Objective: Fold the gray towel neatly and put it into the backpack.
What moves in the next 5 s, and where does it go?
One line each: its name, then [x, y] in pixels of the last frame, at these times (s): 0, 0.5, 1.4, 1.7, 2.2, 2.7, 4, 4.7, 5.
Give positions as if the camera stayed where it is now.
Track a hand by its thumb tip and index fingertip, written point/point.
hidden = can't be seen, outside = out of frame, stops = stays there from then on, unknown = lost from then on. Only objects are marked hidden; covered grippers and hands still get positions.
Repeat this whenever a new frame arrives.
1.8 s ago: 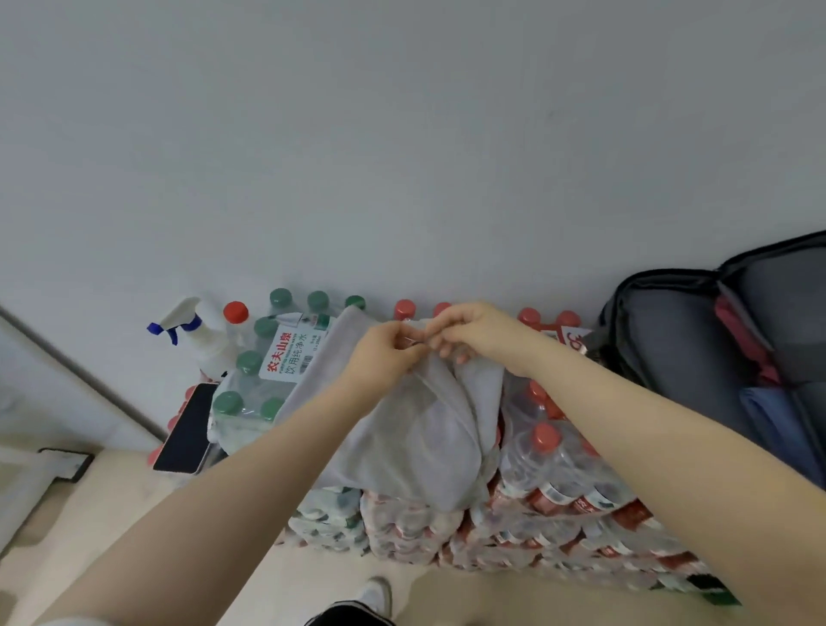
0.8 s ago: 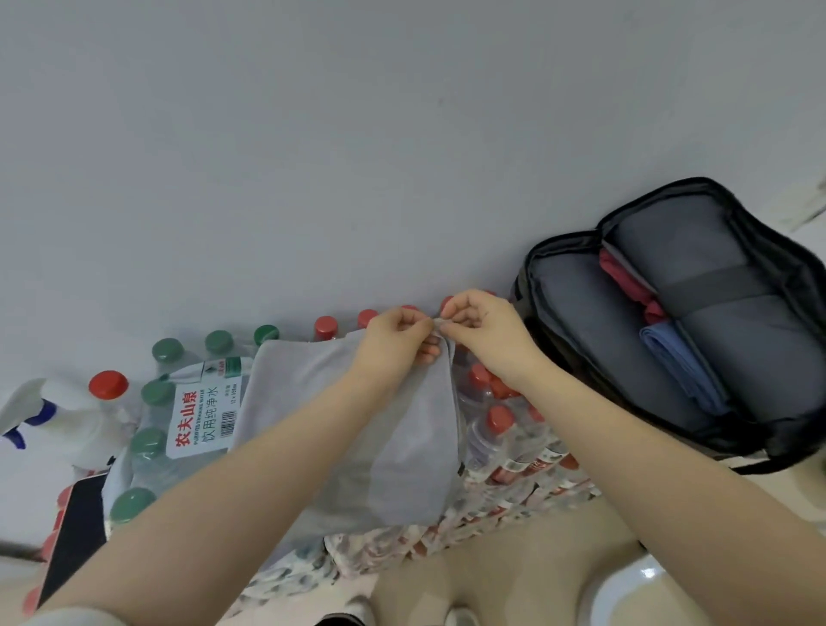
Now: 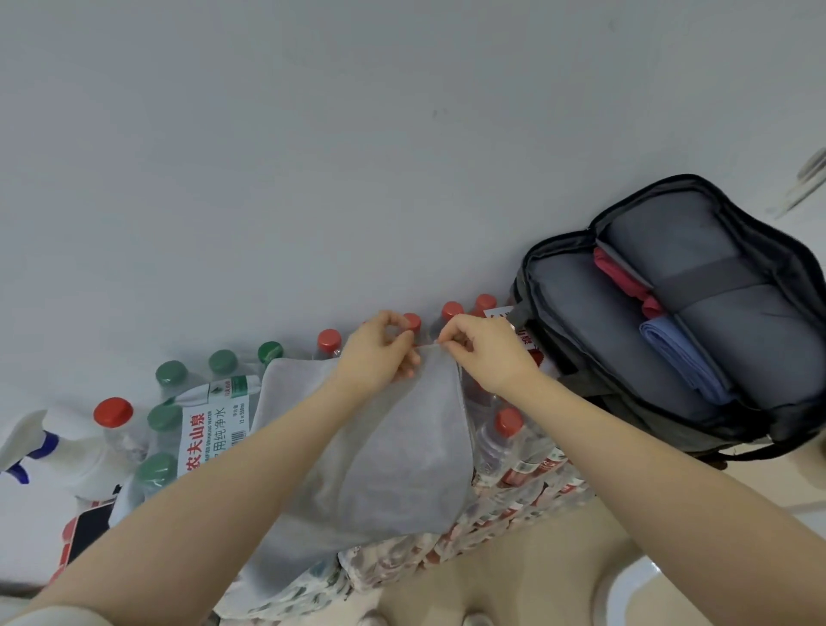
gray towel: [374, 452] [370, 439] [476, 603] outside [401, 602] [334, 503] [340, 431] [337, 448] [337, 465]
left hand: [407, 331]/[410, 330] [310, 374]/[300, 381] [232, 608]/outside [423, 541]/[409, 501] [296, 570]/[283, 618] [161, 429]/[160, 461] [257, 452]/[222, 411] [228, 563]/[230, 565] [213, 583]/[215, 602]
right hand: [447, 337]/[439, 337] [462, 315]/[457, 313] [521, 437]/[519, 446] [445, 473]/[433, 489] [501, 412]/[507, 419] [472, 339]/[452, 319] [423, 370]/[422, 350] [453, 465]/[456, 465] [461, 486]/[452, 469]

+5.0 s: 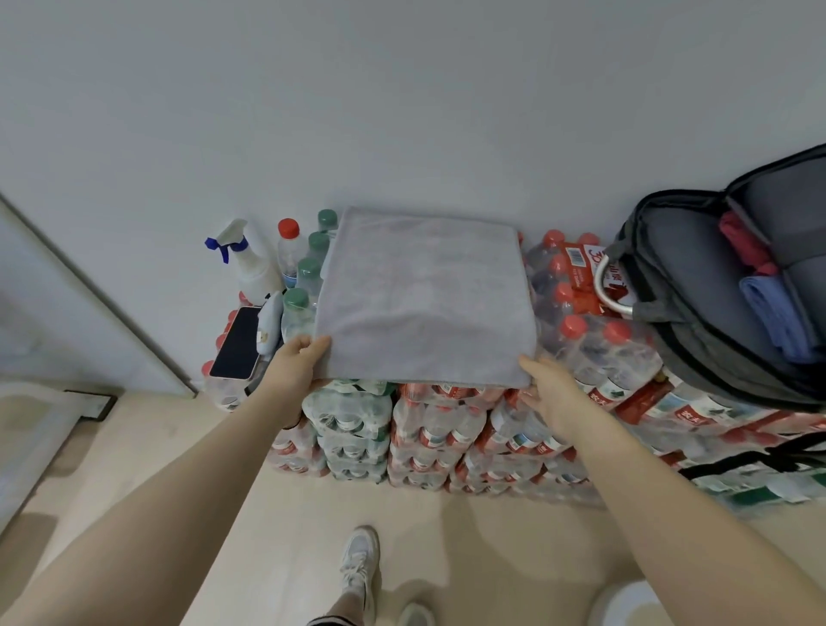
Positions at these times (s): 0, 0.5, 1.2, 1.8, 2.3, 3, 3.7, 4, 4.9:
gray towel: [426, 299] [432, 284] [430, 252] [428, 254] [421, 247] [431, 244] [465, 255] [433, 254] [482, 251]
left hand: [328, 336]/[327, 347] [300, 317]/[316, 294] [359, 199]/[356, 208] [354, 195]/[356, 203] [400, 217]/[407, 213] [421, 245]/[434, 221] [496, 251]/[497, 226] [399, 232]/[395, 213] [485, 198]/[480, 203]
right hand: [514, 355]/[510, 348] [543, 310]/[549, 310] [516, 227]/[514, 224] [514, 214]/[512, 219] [437, 219]/[444, 199] [501, 256]/[520, 254] [508, 220]/[511, 223] [456, 247]/[462, 254] [512, 204]/[497, 209]

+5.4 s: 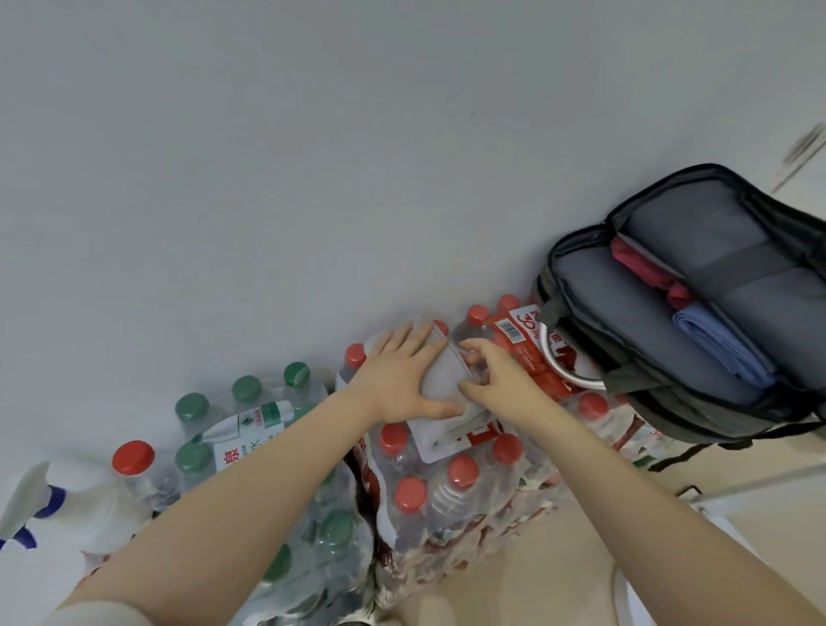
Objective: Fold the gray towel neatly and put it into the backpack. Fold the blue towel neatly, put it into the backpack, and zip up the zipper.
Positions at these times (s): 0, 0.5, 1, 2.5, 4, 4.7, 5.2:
gray towel: [443, 381] [441, 389] [505, 325] [646, 292] hidden hidden hidden
left hand: [463, 410]/[444, 329] [439, 445]/[448, 328] [490, 336]/[490, 302] [685, 301]/[654, 261] unknown
right hand: [456, 380]/[457, 336] [467, 384]/[467, 354] [539, 286]/[522, 299] [703, 286]/[711, 245] unknown

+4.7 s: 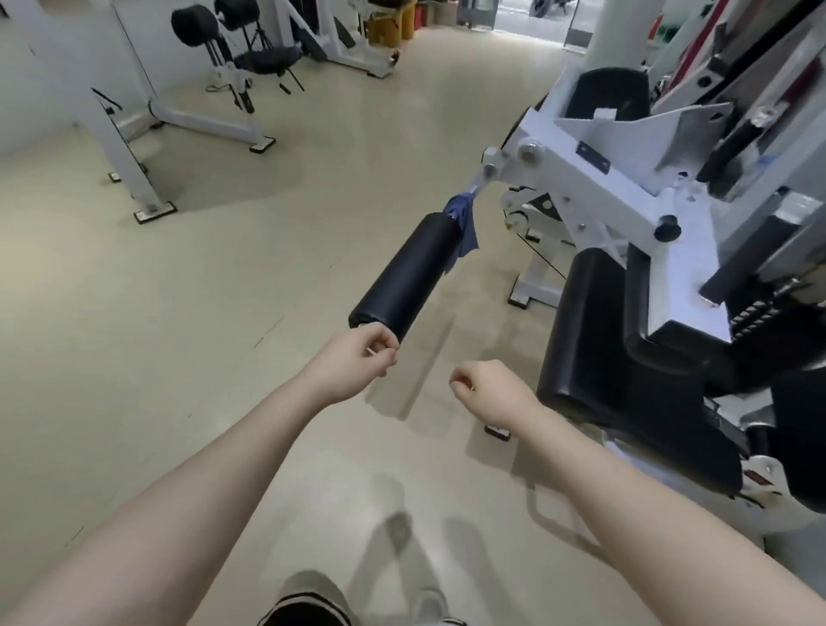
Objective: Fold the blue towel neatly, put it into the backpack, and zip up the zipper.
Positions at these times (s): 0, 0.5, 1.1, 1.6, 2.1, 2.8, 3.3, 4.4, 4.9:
blue towel: [462, 226] [462, 226] [462, 226] [445, 231] [434, 161] [337, 175] [266, 243] outside hidden
left hand: [389, 349]/[399, 350] [312, 171]/[318, 175] [401, 140]/[405, 145] [434, 145]/[437, 147] [435, 102]/[440, 105] [348, 100]/[341, 107] [263, 161]/[245, 168] unknown
right hand: [459, 379]/[456, 388] [360, 208]/[360, 218] [442, 173]/[435, 176] [444, 209]/[455, 201] [435, 113]/[436, 114] [340, 126]/[332, 135] [231, 197]/[259, 201] unknown

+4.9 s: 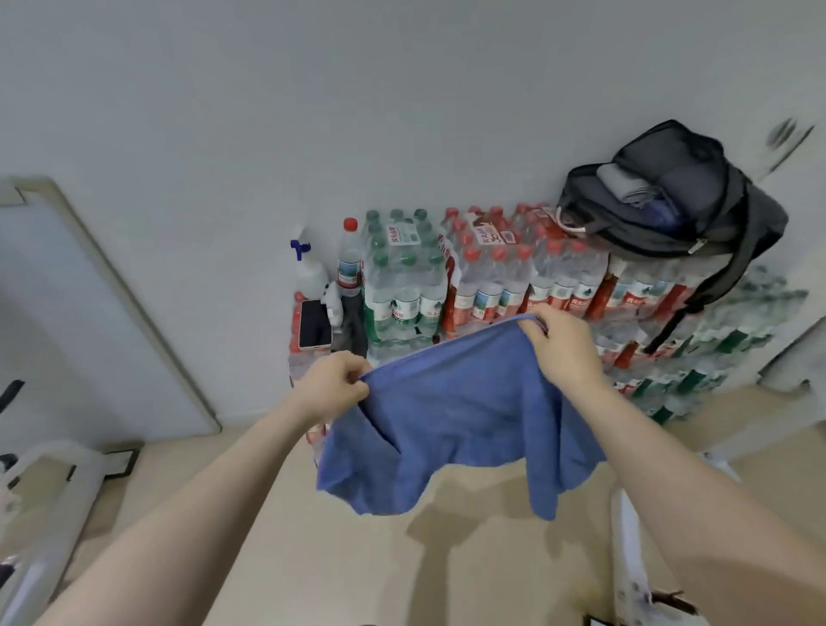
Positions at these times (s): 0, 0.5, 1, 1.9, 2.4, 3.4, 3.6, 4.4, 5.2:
blue towel: [458, 410] [448, 219] [442, 230] [491, 203] [518, 210] [458, 243] [456, 226] [431, 218] [500, 213]
left hand: [361, 383]/[360, 389] [374, 160]/[379, 163] [427, 201]/[429, 204] [534, 206]/[540, 212] [573, 203]/[569, 212] [375, 243]/[367, 270] [384, 239]/[374, 256] [311, 203]/[309, 205] [499, 196]/[505, 194]
right hand: [529, 313]/[531, 335] [507, 184]/[518, 199] [494, 199]/[494, 201] [530, 165]/[535, 164] [544, 174]/[538, 172] [385, 216]/[385, 226] [375, 190]/[376, 192] [370, 153]/[360, 160] [487, 164]/[481, 168]

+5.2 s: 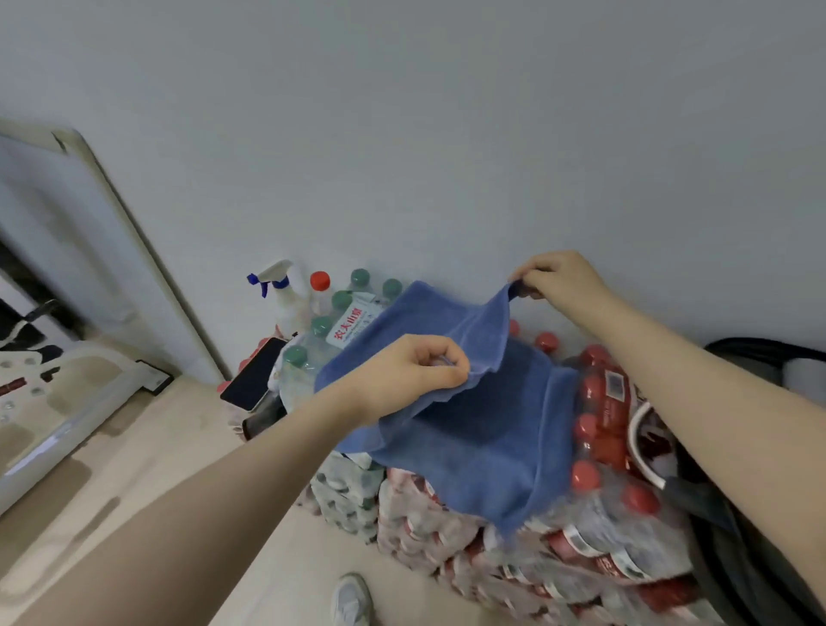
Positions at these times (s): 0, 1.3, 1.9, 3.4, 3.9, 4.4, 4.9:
blue towel: [452, 407] [474, 408] [465, 394] [380, 514] [426, 379] [416, 377] [419, 384]
left hand: [466, 374]/[464, 384] [554, 357]/[556, 360] [506, 316]/[486, 325] [286, 355]/[289, 347] [370, 257]/[369, 262] [421, 334]/[437, 306] [348, 352]/[346, 314]
right hand: [526, 283]/[507, 286] [587, 356]/[585, 372] [597, 333]/[605, 331] [589, 434]/[583, 428] [572, 326]/[559, 333] [429, 330]/[446, 300] [525, 412]/[540, 399]

